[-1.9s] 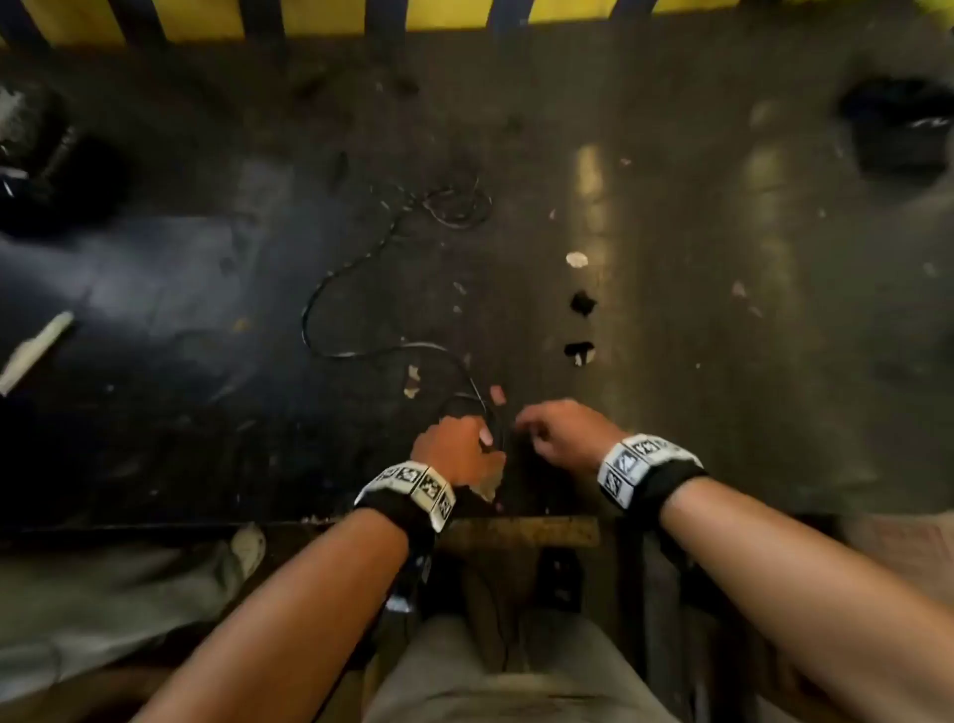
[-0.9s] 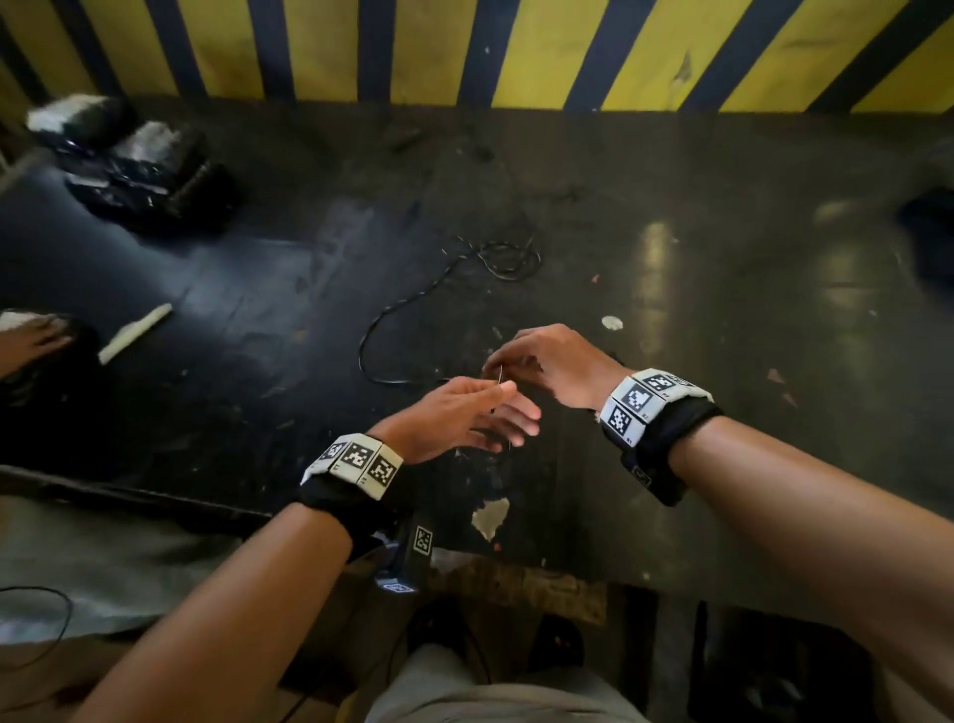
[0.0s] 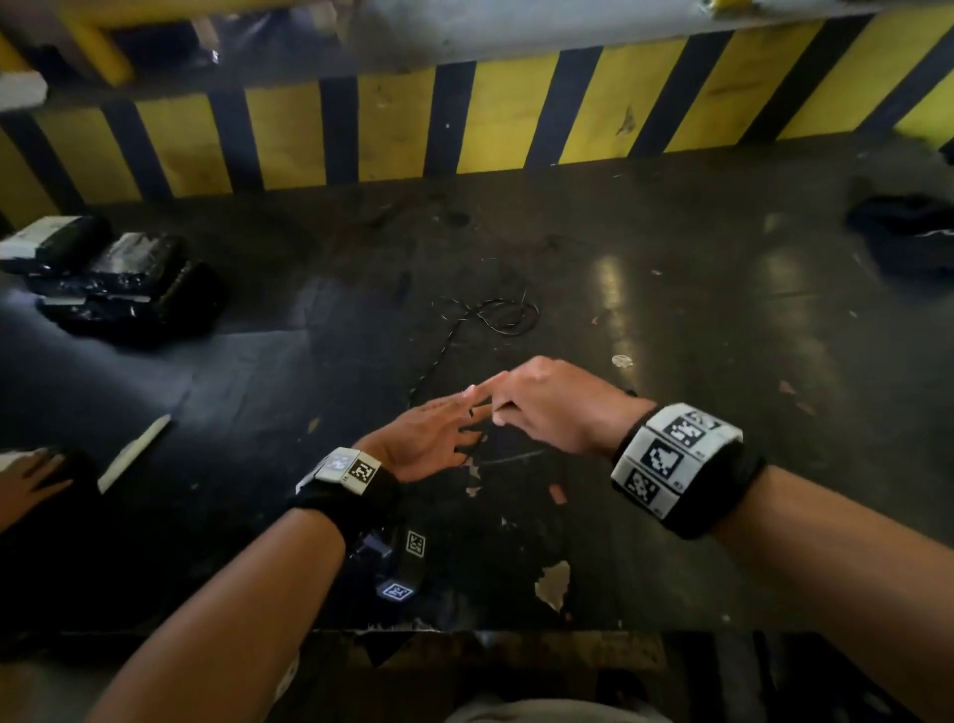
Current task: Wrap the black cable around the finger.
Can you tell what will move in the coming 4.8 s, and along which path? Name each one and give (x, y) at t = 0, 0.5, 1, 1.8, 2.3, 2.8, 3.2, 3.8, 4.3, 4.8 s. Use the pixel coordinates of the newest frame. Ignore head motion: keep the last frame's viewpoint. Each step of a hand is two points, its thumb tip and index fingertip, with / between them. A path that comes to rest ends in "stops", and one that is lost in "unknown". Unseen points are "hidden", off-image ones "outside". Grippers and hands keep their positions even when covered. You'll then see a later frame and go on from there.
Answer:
black cable: (452, 337) (470, 381) (449, 359) (459, 393) (443, 398) (452, 347) (450, 378) (465, 395) (443, 366) (438, 385)
left hand: (480, 390)/(504, 382) (467, 381)/(513, 387) (417, 307)/(463, 291) (452, 382)/(491, 381) (426, 380)/(476, 378) (424, 295)/(469, 283) (441, 339)/(477, 336) (458, 361)/(504, 365) (422, 312)/(484, 307) (430, 335)/(468, 332)
right hand: (496, 410)/(508, 430) (458, 338)/(462, 334) (446, 447)/(434, 454) (444, 344)/(451, 339) (436, 341)/(438, 341) (443, 436)/(429, 439) (461, 399)/(476, 415) (462, 327)/(456, 327) (465, 423)/(453, 421) (444, 444)/(461, 466)

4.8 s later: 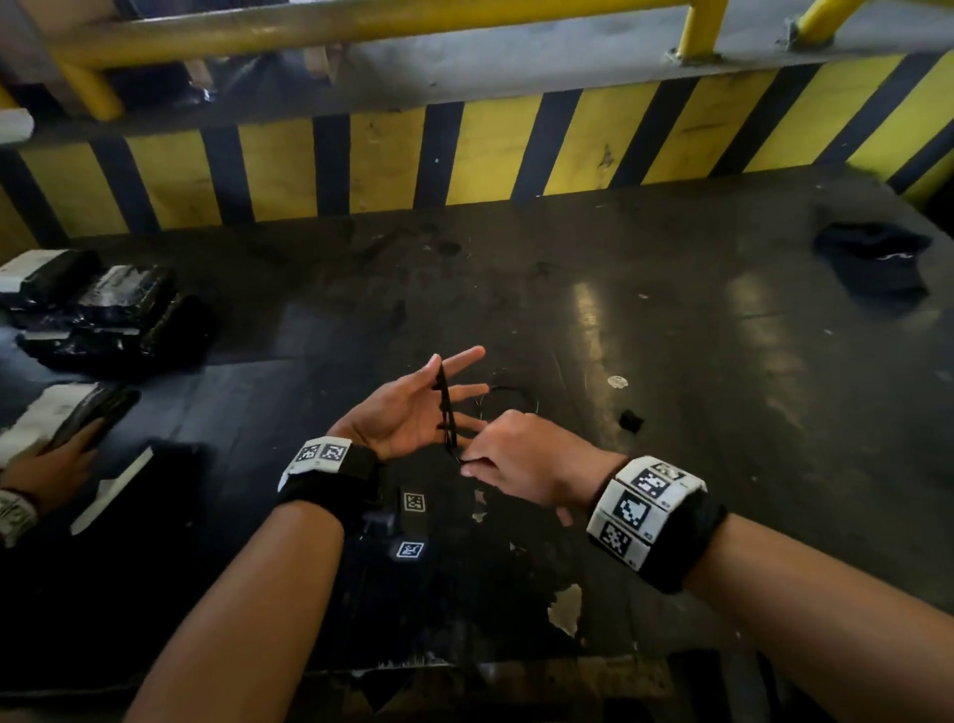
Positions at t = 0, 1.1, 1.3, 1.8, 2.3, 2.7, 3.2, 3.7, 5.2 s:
black cable: (447, 410) (419, 438) (425, 410) (424, 431) (445, 462) (420, 451) (418, 397) (424, 456) (416, 434)
left hand: (444, 361)/(479, 357) (415, 384)/(479, 391) (412, 351)/(476, 348) (424, 382)/(461, 381) (452, 416)/(494, 421) (414, 402)/(470, 406) (406, 345)/(459, 340) (437, 411)/(468, 420) (411, 386)/(449, 383)
right hand: (463, 469)/(481, 489) (467, 401)/(460, 414) (433, 476)/(427, 481) (441, 488)/(451, 509) (450, 368)/(445, 376) (459, 383)/(444, 382) (435, 500)/(427, 507) (459, 443)/(461, 461) (437, 479)/(451, 502)

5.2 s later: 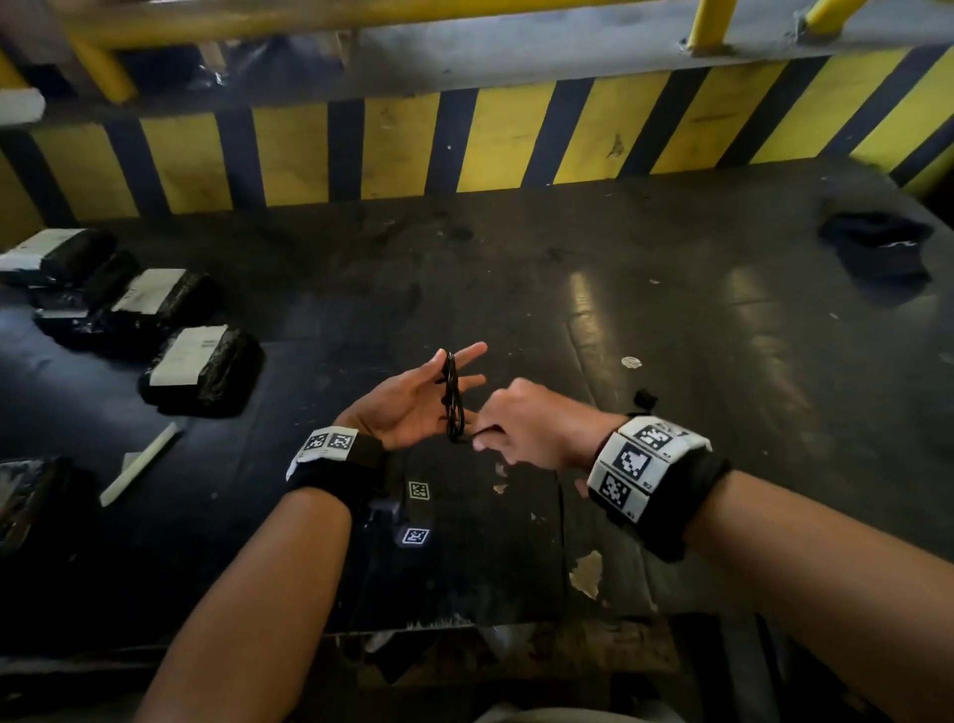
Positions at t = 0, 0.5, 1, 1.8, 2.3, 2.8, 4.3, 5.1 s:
black cable: (453, 398) (464, 445) (432, 415) (461, 421) (460, 443) (443, 394) (439, 447) (453, 386)
left hand: (447, 352)/(481, 352) (471, 399)/(506, 402) (430, 366)/(486, 363) (469, 376)/(496, 384) (468, 401)/(509, 399) (435, 349)/(498, 346) (442, 405)/(479, 406) (454, 339)/(514, 344)
right hand: (475, 439)/(489, 460) (463, 350)/(472, 356) (483, 406)/(478, 412) (486, 407)/(492, 424) (457, 311)/(454, 321) (489, 361)/(481, 370) (464, 358)/(459, 365) (472, 455)/(459, 453)

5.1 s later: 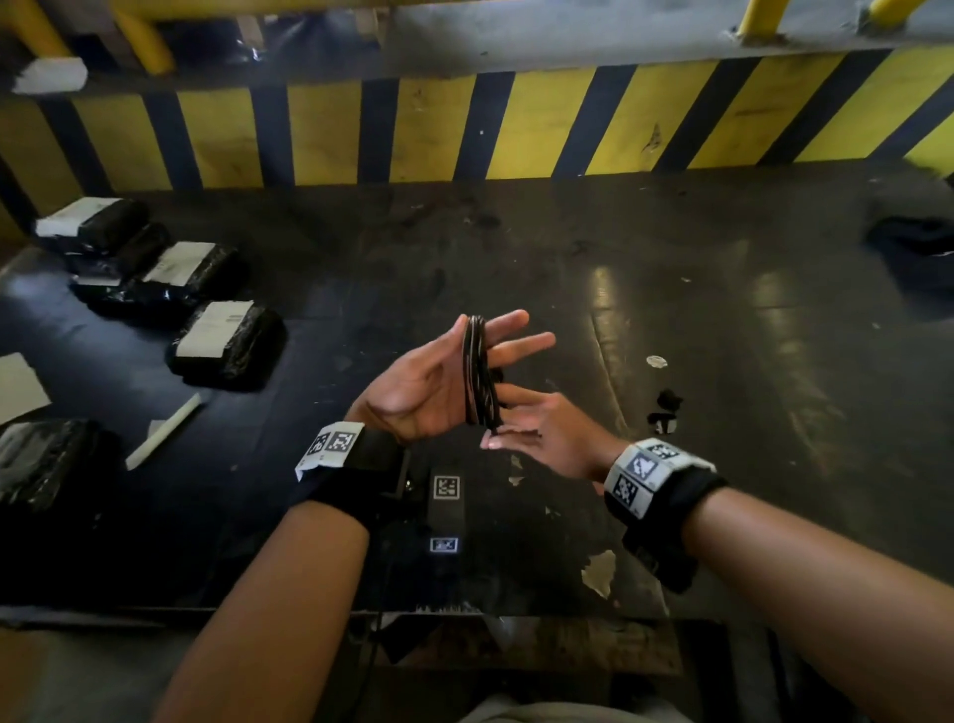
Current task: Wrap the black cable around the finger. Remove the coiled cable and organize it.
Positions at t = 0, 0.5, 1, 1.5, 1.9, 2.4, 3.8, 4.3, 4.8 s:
black cable: (479, 373) (473, 392) (488, 438) (500, 436) (503, 436) (546, 425) (591, 429) (581, 418) (578, 427)
left hand: (485, 324)/(546, 333) (464, 347)/(503, 349) (497, 399)/(520, 412) (503, 397)/(496, 419) (509, 395)/(480, 403) (551, 375)/(549, 414) (595, 385)/(591, 410) (581, 373)/(580, 397) (581, 380)/(579, 406)
right hand: (492, 444)/(480, 442) (498, 442)/(505, 456) (506, 384)/(514, 386) (529, 396)/(526, 392) (531, 421)/(516, 408) (568, 411)/(566, 412) (626, 411)/(619, 410) (602, 386)/(603, 383) (594, 409)/(603, 431)

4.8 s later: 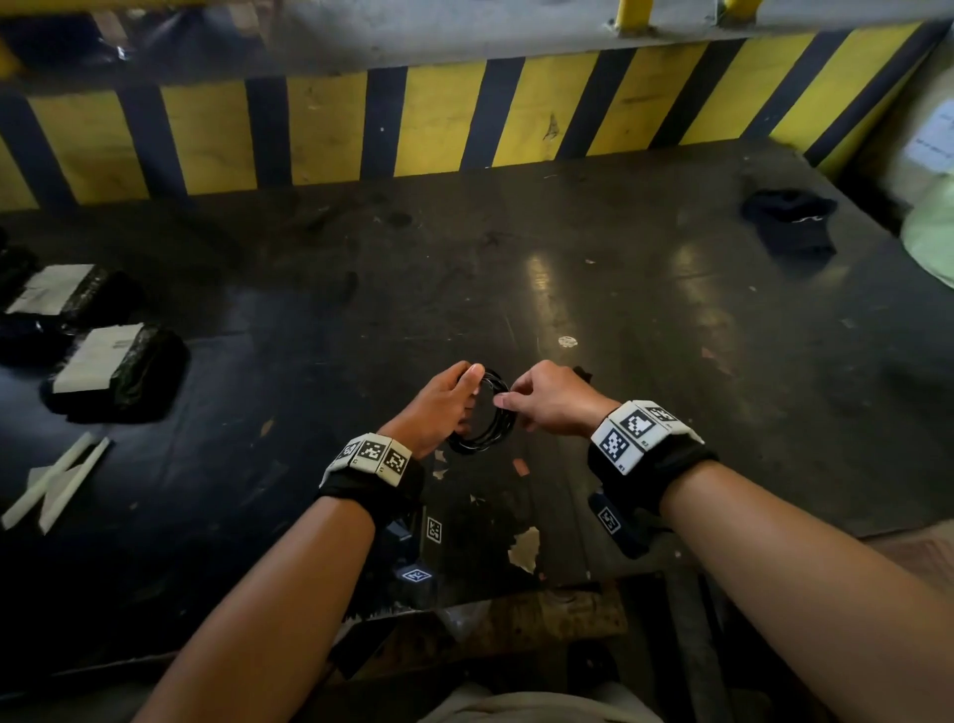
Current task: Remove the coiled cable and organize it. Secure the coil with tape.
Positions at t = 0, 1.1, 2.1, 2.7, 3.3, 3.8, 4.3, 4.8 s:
black cable: (480, 413) (528, 411) (524, 393) (528, 393) (555, 438) (542, 416) (538, 419) (561, 426)
left hand: (478, 367)/(478, 392) (535, 369)/(527, 392) (534, 352)/(532, 373) (532, 354)/(529, 375) (559, 401)/(559, 421) (539, 384)/(540, 401) (541, 387)/(540, 406) (570, 392)/(570, 410)
right hand: (492, 393)/(504, 414) (566, 385)/(563, 380) (534, 383)/(544, 399) (534, 376)/(542, 379) (567, 420)/(572, 427) (602, 402)/(583, 387) (586, 401)/(580, 402) (592, 404)/(586, 405)

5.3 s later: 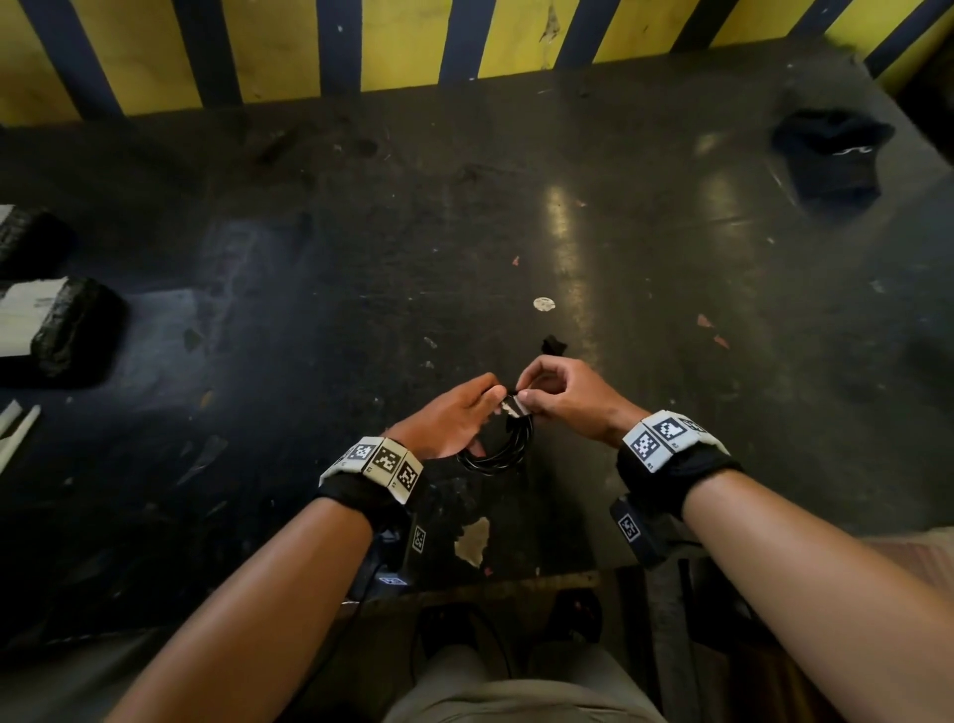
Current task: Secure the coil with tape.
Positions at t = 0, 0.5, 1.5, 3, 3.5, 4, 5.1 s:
black cable: (495, 434) (494, 433) (543, 423) (648, 407) (623, 423) (577, 415) (450, 423)
black and white tape piece: (511, 405) (509, 417) (564, 403) (672, 393) (647, 408) (601, 399) (473, 405)
black tape piece: (553, 346) (553, 346) (553, 346) (567, 382) (553, 413) (512, 413) (373, 422)
left hand: (504, 390)/(500, 412) (500, 389)/(499, 409) (531, 391)/(533, 402) (566, 385)/(560, 379) (561, 414)/(548, 417) (530, 421)/(524, 424) (391, 431)/(409, 431)
right hand: (519, 396)/(518, 391) (516, 406)/(516, 383) (546, 419)/(551, 401) (658, 404)/(661, 387) (632, 418)/(636, 402) (586, 413)/(589, 395) (460, 421)/(467, 401)

